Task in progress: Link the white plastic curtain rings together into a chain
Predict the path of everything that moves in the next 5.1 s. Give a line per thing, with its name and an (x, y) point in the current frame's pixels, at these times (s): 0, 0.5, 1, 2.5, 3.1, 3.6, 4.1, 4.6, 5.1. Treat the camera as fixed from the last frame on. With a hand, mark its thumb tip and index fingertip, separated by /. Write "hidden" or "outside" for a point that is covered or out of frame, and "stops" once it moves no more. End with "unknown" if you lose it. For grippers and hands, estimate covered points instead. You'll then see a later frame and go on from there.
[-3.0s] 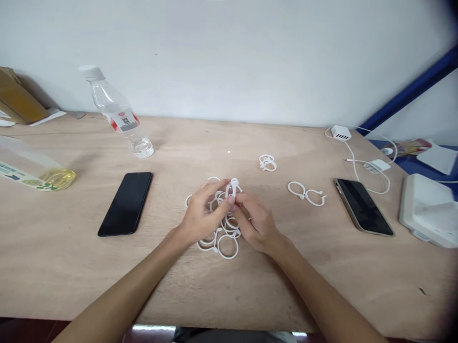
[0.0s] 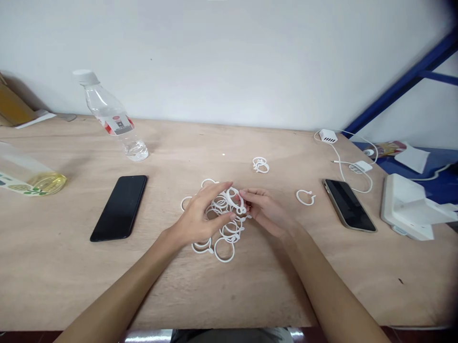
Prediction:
white plastic curtain ring: (235, 200) (227, 195) (223, 193) hidden hidden hidden hidden hidden hidden
white plastic curtain ring: (305, 197) (305, 197) (305, 197) (223, 185) (226, 194) (225, 193) (228, 194) hidden hidden
white plastic curtain ring: (260, 165) (260, 165) (260, 165) (260, 165) (260, 165) (260, 165) (260, 165) (263, 168) (231, 195)
left hand: (233, 214)/(234, 183) (226, 192)/(223, 187) (226, 190)/(229, 194) (221, 190)/(225, 180) (228, 202)/(231, 190) (225, 194)/(234, 202) (228, 199)/(231, 193) (228, 207)/(229, 191) (234, 208)/(231, 187)
right hand: (238, 192)/(236, 201) (238, 185)/(231, 199) (237, 187)/(229, 195) (228, 197)/(219, 196) (235, 188)/(229, 187) (234, 187)/(232, 199) (248, 177)/(243, 184) (262, 174)/(260, 175) (240, 185)/(239, 192)

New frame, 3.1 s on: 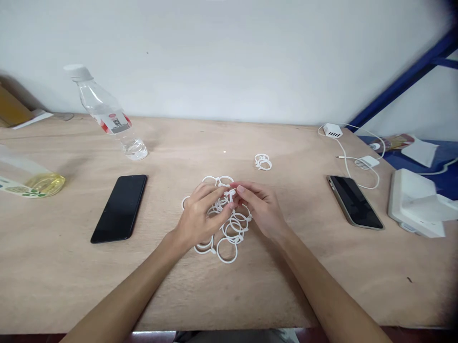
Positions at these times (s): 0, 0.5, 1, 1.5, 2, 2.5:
white plastic curtain ring: (263, 162) (263, 162) (263, 162) (266, 165) (235, 195) (234, 194)
left hand: (231, 202)/(234, 189) (228, 194)/(236, 201) (230, 199)/(233, 192) (231, 206)/(231, 190) (237, 208)/(234, 186) (235, 203)/(238, 189)
right hand: (238, 187)/(232, 186) (237, 187)/(234, 199) (251, 176)/(246, 182) (265, 172)/(263, 172) (243, 184)/(241, 191) (244, 184)/(238, 192)

